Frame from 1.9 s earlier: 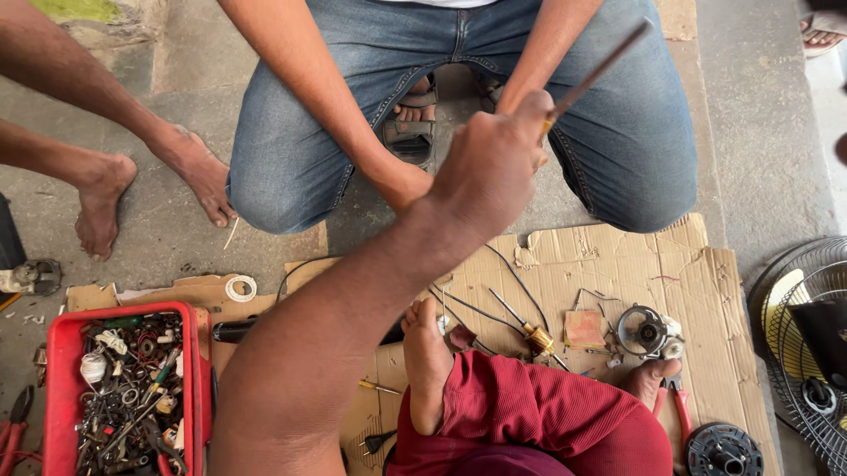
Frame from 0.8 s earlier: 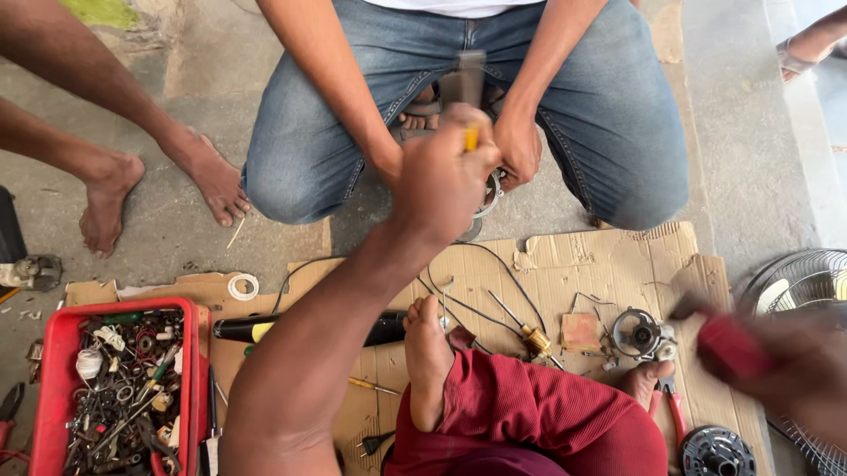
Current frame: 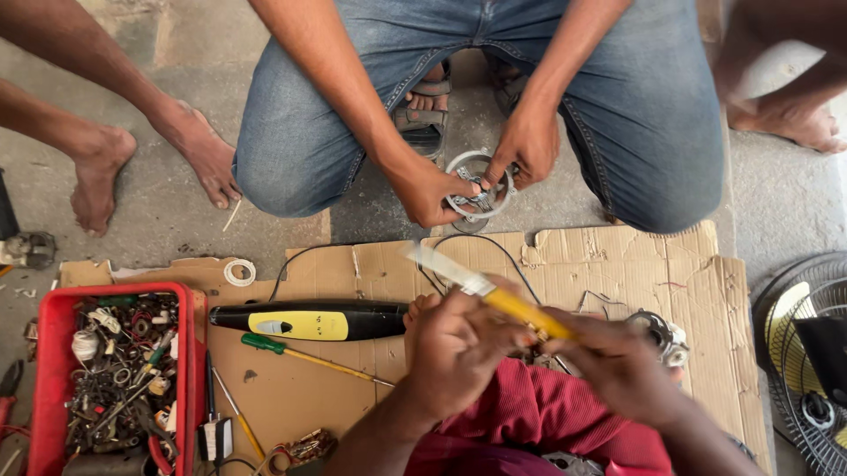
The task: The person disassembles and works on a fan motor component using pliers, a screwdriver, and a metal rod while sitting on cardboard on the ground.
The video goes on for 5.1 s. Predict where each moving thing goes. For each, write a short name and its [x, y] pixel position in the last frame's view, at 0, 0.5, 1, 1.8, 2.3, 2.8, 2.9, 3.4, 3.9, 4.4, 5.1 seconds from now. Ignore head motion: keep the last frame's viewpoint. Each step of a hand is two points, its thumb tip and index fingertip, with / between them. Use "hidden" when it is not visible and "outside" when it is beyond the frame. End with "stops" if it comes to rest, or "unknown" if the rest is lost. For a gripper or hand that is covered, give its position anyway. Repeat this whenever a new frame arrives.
long yellow-sleeved screwdriver: [519, 308] [664, 163] [595, 134] [504, 118] [572, 153] [611, 179] [618, 164] [527, 115] [540, 92] [610, 80] [593, 116]
round spoked metal motor cover with side pin: [478, 185] [478, 185] [464, 162] [468, 164] [474, 164] [476, 168] [477, 169] stops
left hand: [512, 330]/[509, 306] [456, 216]/[427, 215] [459, 179]/[456, 170] [466, 175]/[470, 158] [462, 180]/[469, 161] [462, 182]/[469, 163] [462, 182]/[469, 163] [465, 184]/[472, 166] [464, 183]/[472, 166] [468, 178]/[466, 162] [464, 166]/[460, 145]
right hand: [566, 346]/[554, 310] [604, 179]/[614, 153] [537, 162]/[545, 142] [475, 150]/[476, 139] [516, 167]/[525, 154] [554, 185]/[562, 173] [559, 172]/[570, 162] [491, 141]/[494, 134] [503, 125]/[510, 120] [538, 118]/[553, 115] [532, 148]/[533, 134]

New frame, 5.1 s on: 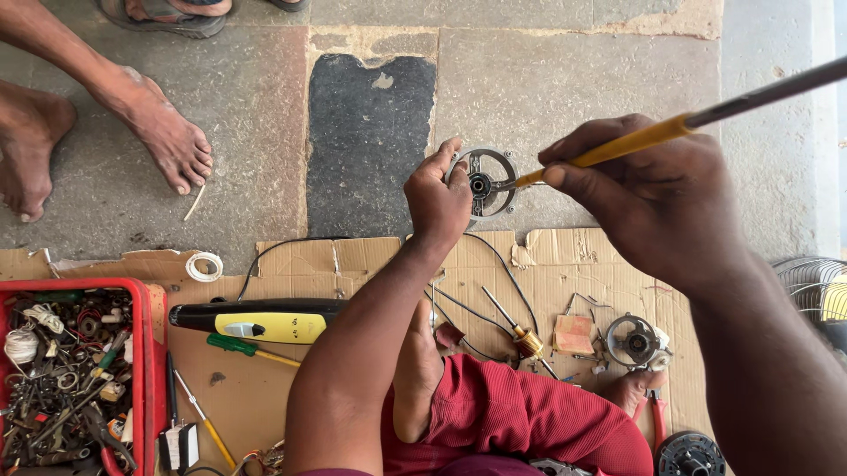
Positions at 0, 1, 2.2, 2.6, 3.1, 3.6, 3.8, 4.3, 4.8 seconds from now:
long yellow-sleeved screwdriver: [629, 143] [568, 135] [582, 139] [543, 112] [396, 67] [422, 67] [428, 67] [442, 66] [493, 79]
large red-handled combination pliers: [566, 469] [566, 469] [566, 469] [566, 469] [566, 469] [566, 469] [566, 469] [567, 466] outside
round spoked metal motor cover with side pin: [482, 184] [492, 185] [488, 188] [501, 199] [494, 188] stops
left hand: [461, 162]/[456, 139] [472, 198]/[473, 159] [453, 177]/[468, 158] [502, 171]/[504, 150] [478, 153]/[477, 143] [475, 149]/[479, 135] [474, 151]/[480, 139] [480, 151]/[483, 140] [484, 162]/[492, 154]
right hand: [553, 174]/[554, 157] [513, 168]/[511, 159] [521, 165]/[524, 154] [504, 151]/[510, 136] [460, 322]/[459, 316] [387, 352]/[380, 339] [387, 361]/[379, 342] [531, 442]/[519, 399] [756, 338]/[810, 275]

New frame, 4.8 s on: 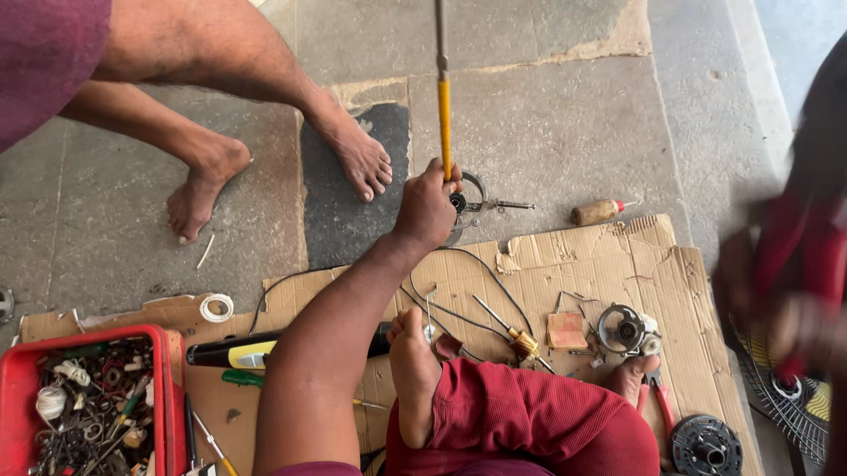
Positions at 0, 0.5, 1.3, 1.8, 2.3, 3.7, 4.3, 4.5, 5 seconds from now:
long yellow-sleeved screwdriver: [445, 116] [383, 128] [344, 147] [346, 152] [300, 126] [334, 174] [302, 159] [303, 180] [366, 285]
large red-handled combination pliers: [791, 258] [594, 294] hidden hidden hidden hidden [601, 455] [601, 455] outside
round spoked metal motor cover with side pin: [459, 200] [459, 200] [459, 200] [459, 200] [486, 228] [476, 203] [446, 213] stops
flanged metal pipe with hex socket: hidden hidden [467, 228] [467, 228] hidden [416, 226] [375, 209] [377, 219] [347, 225]
left hand: [451, 184]/[455, 176] [439, 188]/[437, 189] [403, 185]/[403, 181] [409, 190]/[402, 184] [418, 208]/[413, 194] [385, 249]/[371, 253] [353, 217]/[346, 229] [352, 230]/[346, 247] [390, 363]/[395, 359]
right hand: [698, 284]/[726, 222] [572, 323]/[561, 281] [471, 316]/[471, 298] [476, 279]/[490, 252] [504, 253]/[492, 248] [483, 220]/[479, 227] [611, 324]/[600, 325] [636, 393]/[636, 398] outside

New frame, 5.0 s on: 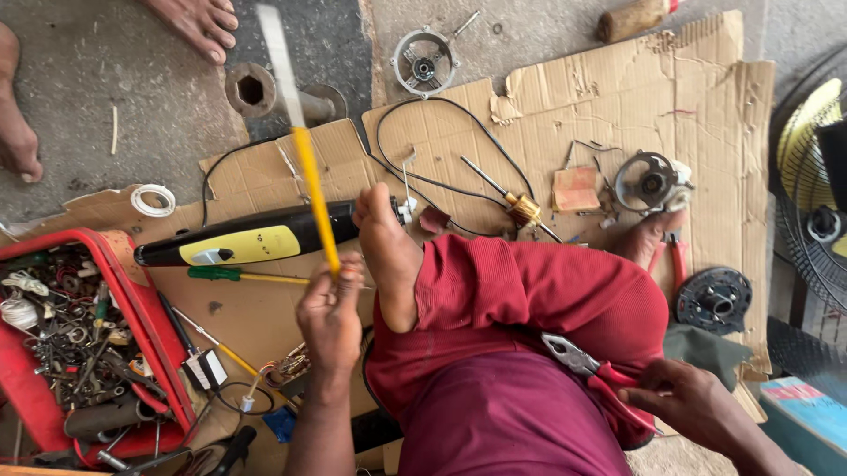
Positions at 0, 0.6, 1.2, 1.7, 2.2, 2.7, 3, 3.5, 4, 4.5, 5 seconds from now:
long yellow-sleeved screwdriver: [311, 178] [435, 260] [396, 248] [408, 221] [319, 207] [336, 193] [351, 194] [373, 200] [375, 187] [375, 190] [379, 194]
large red-handled combination pliers: [602, 374] outside stops
orange sandpaper square: [576, 189] [576, 189] [562, 202] [661, 306] hidden hidden hidden hidden hidden hidden hidden
left hand: [350, 270]/[357, 263] [433, 333]/[420, 324] [404, 322]/[401, 305] [420, 307]/[423, 291] [355, 267]/[353, 256] [361, 255]/[362, 245] [362, 244]/[363, 228] [352, 236]/[349, 210] [383, 253]/[386, 241] [381, 255]/[384, 243] [384, 261]/[387, 251]
right hand: [625, 394]/[639, 385] [587, 188]/[587, 176] [561, 185]/[575, 179] [680, 318]/[681, 291] [575, 405]/[579, 392] [563, 389]/[561, 373] [587, 394]/[575, 372] [559, 393]/[558, 373] [572, 388]/[569, 368] [564, 376]/[561, 362] [564, 371]/[567, 353]

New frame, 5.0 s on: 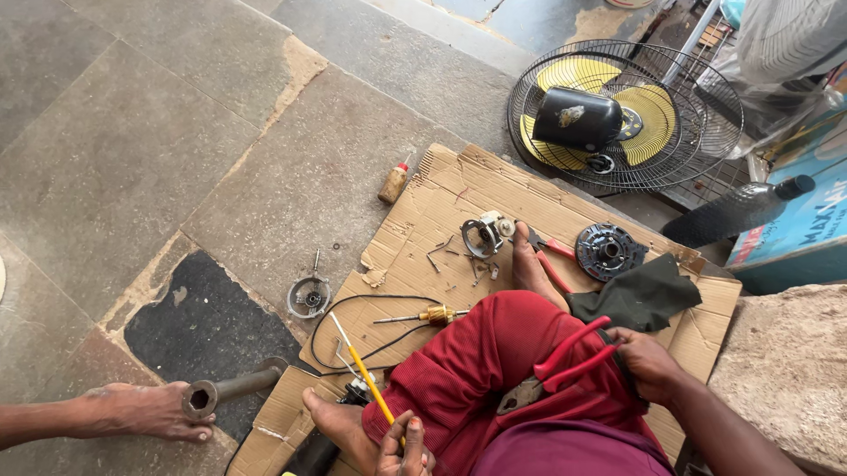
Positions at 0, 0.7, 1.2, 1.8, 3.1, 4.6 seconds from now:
long yellow-sleeved screwdriver: [371, 385] [374, 390] [375, 379] [363, 397] [398, 381] outside
large red-handled combination pliers: [545, 378] [545, 378] [545, 378] [545, 378] [593, 266] [547, 242]
left hand: [417, 424]/[415, 418] [418, 429]/[416, 421] [422, 428]/[419, 420] [399, 435]/[388, 420] [431, 427]/[421, 414] [386, 470]/[381, 464]
right hand: [610, 352]/[596, 339] [620, 359]/[599, 355] [613, 363]/[599, 350] [606, 321]/[604, 310] [586, 302]/[606, 300] [411, 296]/[443, 277]

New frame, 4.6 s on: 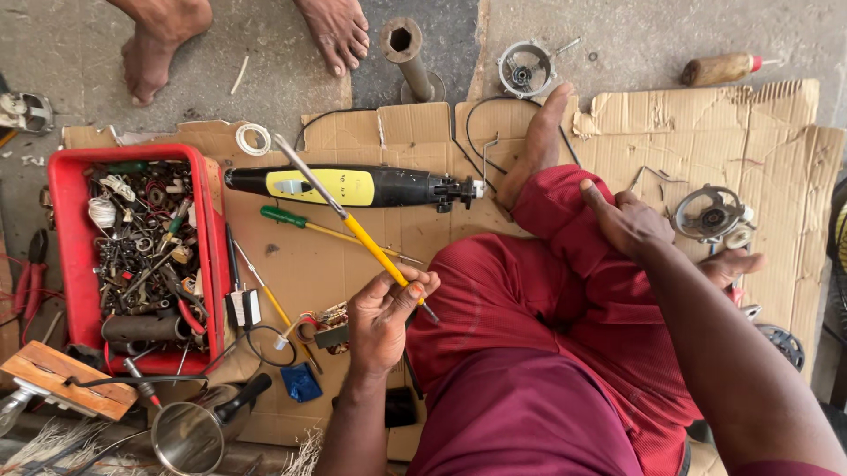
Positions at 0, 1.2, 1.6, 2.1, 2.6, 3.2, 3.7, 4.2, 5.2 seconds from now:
long yellow-sleeved screwdriver: [364, 238] [484, 22] [498, 30] [517, 39] [513, 37] [525, 43] [522, 44] [494, 54] [475, 40]
large red-handled combination pliers: [749, 313] [749, 313] [749, 313] [749, 313] [755, 352] [717, 1] outside outside [643, 285]
left hand: [418, 284]/[420, 275] [515, 30]/[518, 21] [521, 38]/[522, 30] [523, 37]/[526, 32] [517, 46]/[517, 34] [524, 53]/[522, 45] [520, 52]/[519, 48] [503, 52]/[504, 50] [496, 43]/[501, 36]
right hand: [587, 184]/[618, 201] [704, 347]/[715, 365] [537, 135]/[530, 145] [529, 94]/[505, 102] [724, 294]/[707, 311] [669, 105]/[691, 62] [593, 15]/outside [581, 44]/outside [624, 327]/[631, 291]

